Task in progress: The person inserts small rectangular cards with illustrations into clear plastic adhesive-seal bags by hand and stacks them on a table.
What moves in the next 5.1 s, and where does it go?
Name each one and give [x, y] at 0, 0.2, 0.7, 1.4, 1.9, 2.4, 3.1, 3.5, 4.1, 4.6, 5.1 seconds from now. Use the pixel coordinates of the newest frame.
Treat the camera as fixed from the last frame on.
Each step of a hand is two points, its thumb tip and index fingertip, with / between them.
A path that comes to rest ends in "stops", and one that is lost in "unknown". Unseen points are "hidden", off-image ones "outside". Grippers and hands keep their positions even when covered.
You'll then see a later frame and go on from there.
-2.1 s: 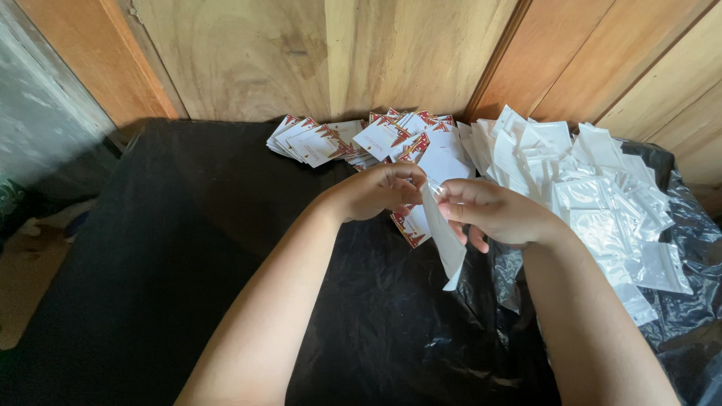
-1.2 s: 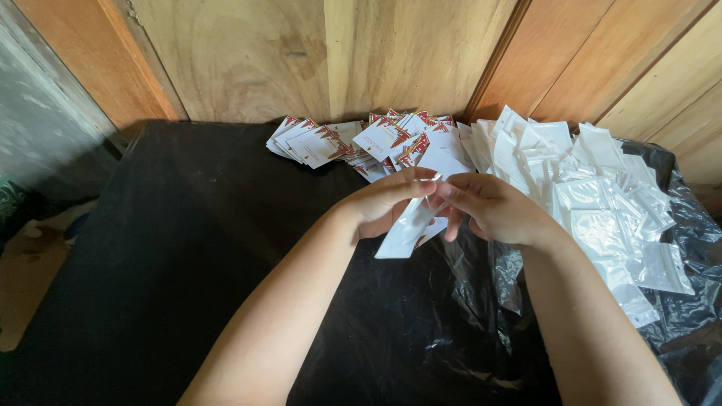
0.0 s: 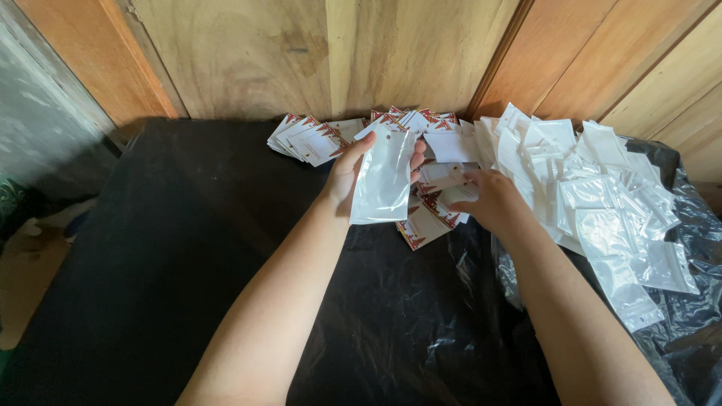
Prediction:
clear plastic bag with white back: [382, 176] [387, 178] [397, 185] [396, 196] [404, 204] [409, 209] [416, 224] [418, 227] [421, 227] [422, 215] [423, 217]
white card with red temple illustration: [444, 177] [446, 182] [471, 193] [495, 139] [468, 149] [472, 166] [484, 193] [480, 201] [467, 194] [453, 164] [459, 171]
left hand: [380, 131]/[412, 137] [383, 135]/[416, 139] [385, 138]/[430, 146] [393, 145]/[432, 161] [407, 148]/[456, 167] [422, 158]/[462, 181] [438, 187]/[473, 201] [443, 190]/[474, 204] [443, 181]/[485, 203] [423, 160]/[472, 163] [430, 165]/[474, 175]
right hand: [448, 205]/[465, 178] [455, 199]/[473, 190] [492, 187]/[510, 187] [508, 150]/[515, 133] [483, 150]/[485, 134] [486, 162]/[482, 149] [496, 181]/[488, 176] [494, 182]/[483, 183] [482, 177]/[469, 166] [478, 145]/[470, 130] [481, 144]/[480, 133]

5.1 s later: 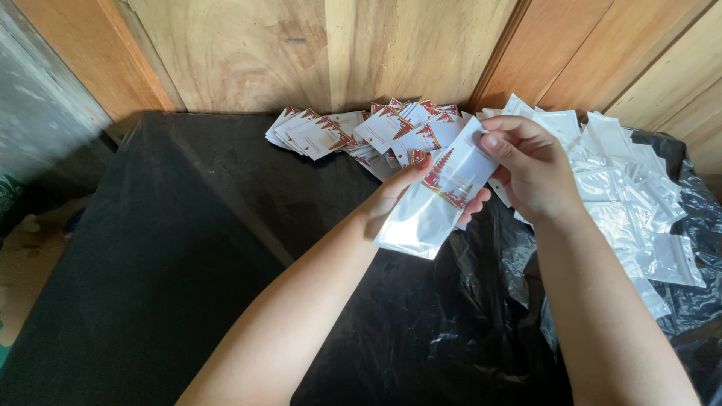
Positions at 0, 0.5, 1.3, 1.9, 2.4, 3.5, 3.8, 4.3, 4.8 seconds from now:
clear plastic bag with white back: [425, 211] [436, 223] [431, 212] [435, 211] [436, 214] [448, 217] [442, 215] [435, 215] [437, 220]
white card with red temple illustration: [463, 165] [475, 181] [454, 175] [458, 177] [461, 177] [470, 196] [460, 194] [442, 211] [435, 226]
left hand: [432, 158]/[478, 168] [445, 171]/[492, 191] [436, 154]/[481, 170] [436, 155]/[478, 173] [437, 157]/[487, 170] [455, 164]/[496, 188] [449, 156]/[491, 187] [445, 156]/[489, 182] [449, 161]/[495, 185]
right hand: [485, 137]/[484, 125] [493, 147]/[495, 153] [464, 144]/[466, 135] [474, 142]/[474, 137] [486, 142]/[480, 141] [488, 161]/[480, 162] [473, 160]/[470, 163] [472, 175]/[463, 177] [477, 185]/[467, 191]

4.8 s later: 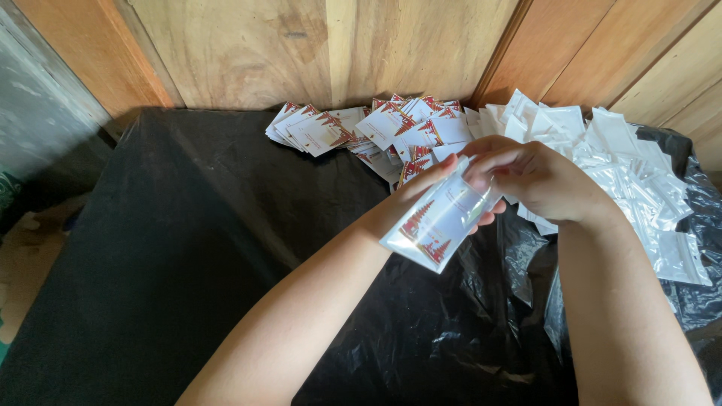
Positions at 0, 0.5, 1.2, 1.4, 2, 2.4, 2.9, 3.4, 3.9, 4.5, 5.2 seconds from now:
clear plastic bag with white back: [440, 217] [435, 213] [455, 197] [440, 174] [450, 177] [452, 180] [450, 180] [266, 140] [237, 169] [193, 140] [189, 143]
white card with red temple illustration: [438, 223] [432, 224] [453, 205] [439, 186] [449, 191] [450, 192] [447, 192] [264, 150] [242, 177] hidden hidden
left hand: [452, 157]/[499, 181] [447, 151]/[484, 159] [461, 144]/[465, 167] [424, 136]/[426, 144] [451, 149]/[447, 155] [437, 144]/[449, 149] [424, 135]/[445, 148] [246, 99]/[241, 105] [237, 175]/[221, 168] [209, 175]/[190, 136] [192, 32]/outside
right hand: [480, 182]/[470, 188] [469, 169]/[449, 190] [457, 153]/[459, 149] [482, 134]/[470, 135] [458, 142]/[449, 151] [471, 146]/[453, 161] [499, 152]/[462, 161] [491, 141]/[434, 168] [481, 147]/[427, 184] [464, 164]/[465, 160] [612, 223]/[658, 209]

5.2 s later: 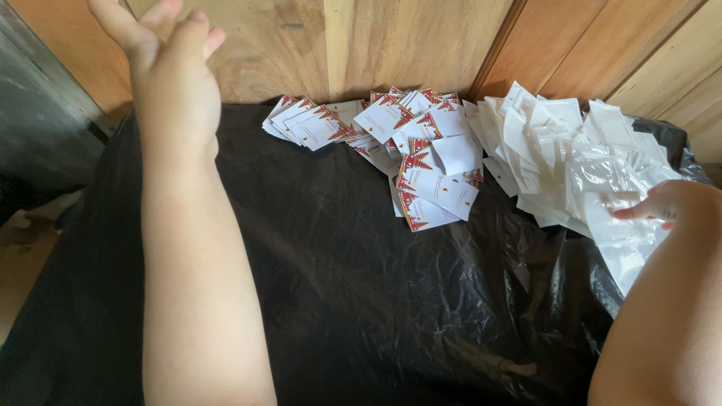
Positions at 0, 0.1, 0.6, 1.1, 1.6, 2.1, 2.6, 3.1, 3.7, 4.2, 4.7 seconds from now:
clear plastic bag with white back: [615, 222] [612, 223] [607, 234] [580, 222] [455, 210] [441, 192] [417, 183] [427, 204] [408, 215] [410, 188] [383, 149]
left hand: [187, 22]/outside [190, 18]/outside [266, 8]/outside [446, 116]/[446, 130] [491, 169]/[488, 174] [456, 146]/[494, 142] [458, 162]/[474, 133] [445, 152]/[458, 138] [444, 154]/[460, 189] [443, 146]/[450, 147] [372, 99]/[404, 105]
right hand: [609, 215]/[653, 200] [607, 215]/[665, 201] [612, 221]/[638, 209] [628, 180]/[648, 172] [484, 185]/[490, 178] [474, 161]/[477, 168] [462, 166]/[465, 168] [464, 156]/[451, 167] [438, 176]/[438, 187] [446, 151]/[439, 165] [423, 201]/[437, 167]

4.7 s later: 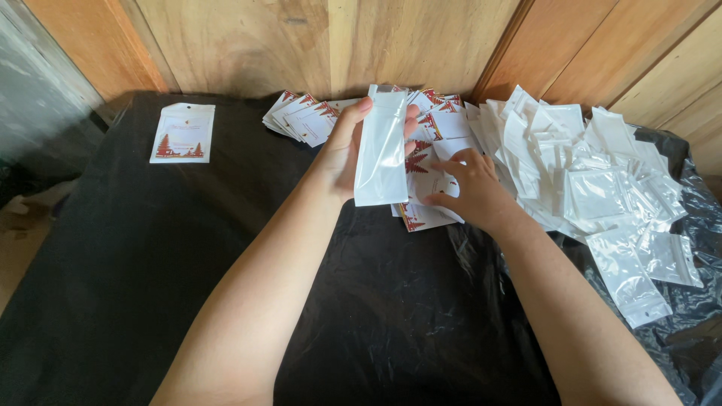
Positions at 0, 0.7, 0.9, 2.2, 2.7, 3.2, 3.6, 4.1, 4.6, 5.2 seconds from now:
clear plastic bag with white back: [381, 147] [392, 156] [386, 157] [401, 204] [403, 206] [415, 194] [417, 195] [422, 198] [420, 201] [443, 189]
white card with red temple illustration: [434, 186] [448, 165] [450, 166] [463, 173] [459, 180] [448, 146] [444, 165] [429, 193] [420, 208] [443, 198]
left hand: [374, 97]/[406, 104] [387, 103]/[424, 116] [381, 104]/[422, 116] [429, 144]/[468, 192] [433, 146]/[469, 195] [412, 134]/[470, 150] [414, 135]/[475, 145] [423, 132]/[474, 154] [430, 139]/[472, 160] [433, 138]/[440, 160]
right hand: [422, 202]/[437, 168] [446, 193]/[445, 143] [455, 192]/[453, 142] [477, 188]/[471, 151] [475, 193]/[459, 145] [492, 124]/[477, 117] [490, 136]/[468, 133] [494, 146]/[455, 153] [460, 178]/[446, 177] [456, 151]/[453, 145]

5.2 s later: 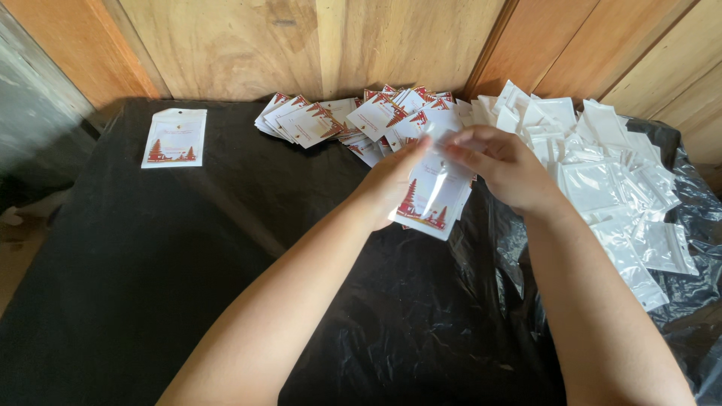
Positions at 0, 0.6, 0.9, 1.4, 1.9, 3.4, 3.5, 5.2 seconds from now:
clear plastic bag with white back: [435, 186] [437, 163] [440, 167] [438, 168] [380, 135] [194, 160] [193, 157] [171, 156]
white card with red temple illustration: [434, 195] [434, 180] [437, 184] [434, 180] [377, 146] [197, 168] [199, 166] [171, 164]
left hand: [424, 135]/[431, 157] [438, 134]/[428, 146] [434, 135]/[425, 166] [406, 130]/[401, 176] [360, 95]/[358, 97] [180, 180]/[183, 137] [195, 165]/[183, 142] unknown
right hand: [447, 148]/[443, 143] [446, 131]/[441, 130] [450, 131]/[440, 145] [480, 148]/[449, 151] [453, 138]/[427, 145] [396, 196]/[391, 209] [396, 196]/[393, 209] [618, 170]/[621, 166]

